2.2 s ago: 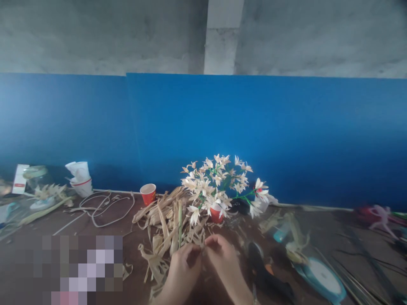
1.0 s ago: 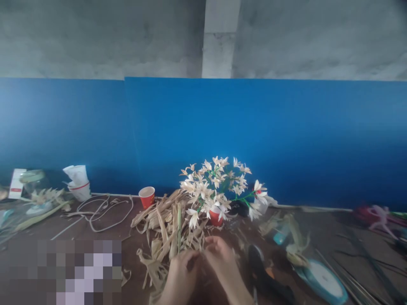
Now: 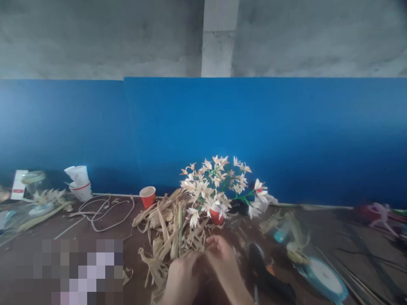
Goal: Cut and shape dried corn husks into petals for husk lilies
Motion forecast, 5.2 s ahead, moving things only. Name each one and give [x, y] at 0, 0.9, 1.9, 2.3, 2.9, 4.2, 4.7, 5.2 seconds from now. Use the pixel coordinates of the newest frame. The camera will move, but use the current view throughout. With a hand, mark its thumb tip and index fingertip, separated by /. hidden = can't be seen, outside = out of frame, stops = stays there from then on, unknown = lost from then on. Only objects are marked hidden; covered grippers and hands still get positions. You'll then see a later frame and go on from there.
small corn husk flower: [204, 252] [201, 247] [203, 250] [203, 248] [206, 246] [199, 244] stops
black hot glue gun: [262, 271] [262, 271] [262, 271] [262, 271] [262, 271] [232, 268] [214, 269] [214, 269]
left hand: [197, 263]/[206, 262] [199, 258]/[204, 251] [200, 254]/[204, 259] [198, 255]/[203, 261] [203, 251]/[206, 254] [200, 245]/[199, 251] stops
right hand: [208, 253]/[208, 245] [205, 247]/[204, 251] [208, 251]/[209, 252] [207, 246]/[206, 248] [210, 246]/[208, 250] [234, 269]/[232, 270] [216, 276]/[213, 272] [214, 277]/[211, 273]

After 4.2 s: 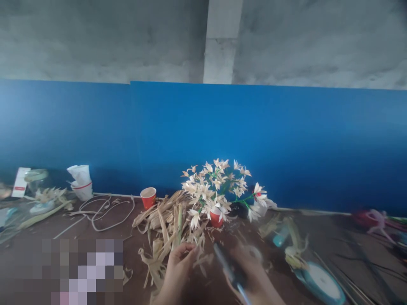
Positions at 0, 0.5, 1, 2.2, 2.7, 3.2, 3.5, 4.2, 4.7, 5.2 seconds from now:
black hot glue gun: [231, 270] [213, 270] [213, 270] [255, 262] [263, 267] stops
right hand: [233, 272]/[230, 273] [214, 278]/[211, 275] [213, 279]/[210, 275] [262, 274]/[251, 258] [219, 266]/[212, 269] unknown

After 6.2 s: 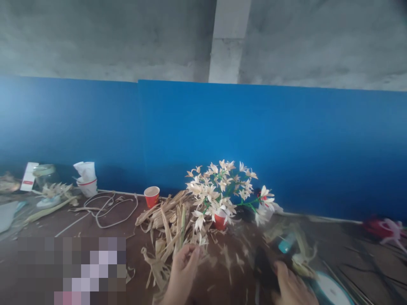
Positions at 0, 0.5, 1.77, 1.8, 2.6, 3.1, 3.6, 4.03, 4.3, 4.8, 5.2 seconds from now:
small corn husk flower: [203, 241] [201, 241] [202, 242] [202, 242] [202, 242] [205, 246] [210, 254] [214, 257] [214, 259] [213, 257] [204, 245]
black hot glue gun: [267, 272] [219, 275] [218, 273] [218, 273] [230, 267] [265, 278] stops
left hand: [200, 248]/[201, 256] [199, 248]/[199, 257] [199, 249]/[200, 258] [200, 249]/[200, 258] [200, 249]/[201, 256] [203, 252]/[204, 260] [207, 258]/[208, 268] [210, 263]/[211, 270] [211, 263]/[212, 271] [210, 261]/[209, 272] [202, 251]/[201, 258]
right hand: [279, 286]/[271, 265] [222, 281]/[221, 276] [222, 280]/[218, 271] [222, 279]/[218, 272] [236, 271]/[232, 268] [275, 284]/[263, 263] [214, 253]/[214, 259] [214, 252]/[217, 260] [215, 255]/[218, 261] [217, 245]/[211, 251] [216, 255]/[214, 262]

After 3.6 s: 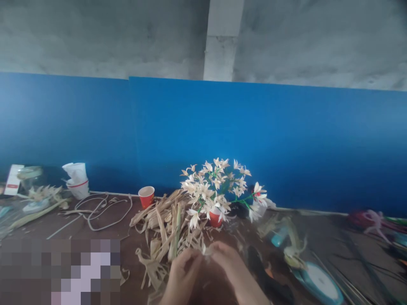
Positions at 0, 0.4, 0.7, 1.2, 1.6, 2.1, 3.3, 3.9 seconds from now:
small corn husk flower: [205, 252] [209, 255] [210, 256] [209, 255] [200, 243] [200, 242] [200, 245] [202, 245]
left hand: [202, 256]/[203, 266] [205, 260]/[207, 267] [207, 261]/[207, 268] [206, 259]/[205, 269] [197, 249]/[197, 256] [196, 247]/[196, 256] [201, 252]/[201, 259] [199, 252]/[201, 256]
right hand: [209, 250]/[210, 256] [209, 249]/[212, 257] [211, 252]/[213, 258] [212, 243]/[207, 249] [212, 252]/[210, 260] [213, 251]/[210, 255] [209, 248]/[203, 248] [215, 240]/[211, 241]

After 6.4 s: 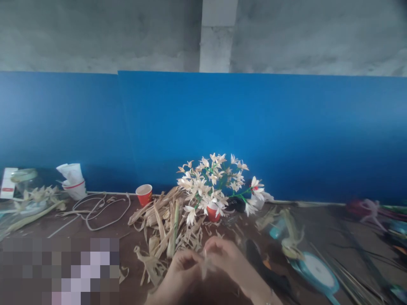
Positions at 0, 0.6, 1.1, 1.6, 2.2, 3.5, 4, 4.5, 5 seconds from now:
small corn husk flower: [204, 261] [206, 265] [204, 256] [201, 253] [195, 245] [196, 245] [196, 244] [198, 248] [197, 248]
left hand: [206, 263]/[203, 270] [208, 266]/[206, 273] [205, 258]/[202, 263] [206, 261]/[201, 260] [200, 251]/[196, 251] [201, 252]/[198, 252] [197, 248]/[197, 252] [199, 249]/[199, 253] [199, 252]/[199, 257]
right hand: [207, 254]/[205, 255] [208, 258]/[209, 258] [207, 259]/[205, 262] [206, 254]/[205, 257] [200, 244]/[194, 240] [202, 244]/[201, 249] [200, 242]/[199, 247] [200, 244]/[198, 247] [199, 246]/[198, 247]

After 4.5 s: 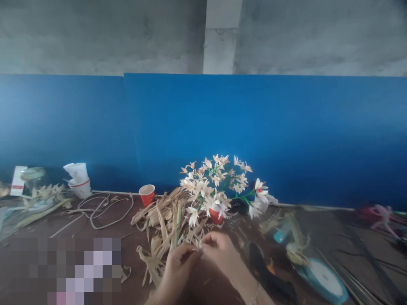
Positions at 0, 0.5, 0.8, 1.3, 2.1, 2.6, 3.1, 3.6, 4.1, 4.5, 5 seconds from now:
small corn husk flower: [200, 250] [200, 249] [199, 248] [198, 243] [198, 243] [197, 244] [199, 244] [199, 244] [199, 245] [202, 242] [200, 239]
left hand: [201, 251]/[201, 255] [201, 254]/[201, 259] [201, 252]/[200, 257] [201, 251]/[199, 255] [196, 253]/[199, 253] [193, 253]/[197, 253] [198, 247]/[197, 250] [201, 249]/[199, 253] [201, 249]/[198, 252] [204, 252]/[201, 252] [200, 246]/[197, 254]
right hand: [202, 246]/[200, 248] [201, 247]/[200, 249] [203, 246]/[201, 244] [207, 247]/[202, 238] [208, 250]/[202, 249] [204, 251]/[201, 250] [205, 240]/[204, 238] [201, 245]/[201, 240] [201, 245]/[201, 240] [205, 242]/[204, 236] [204, 243]/[202, 232]

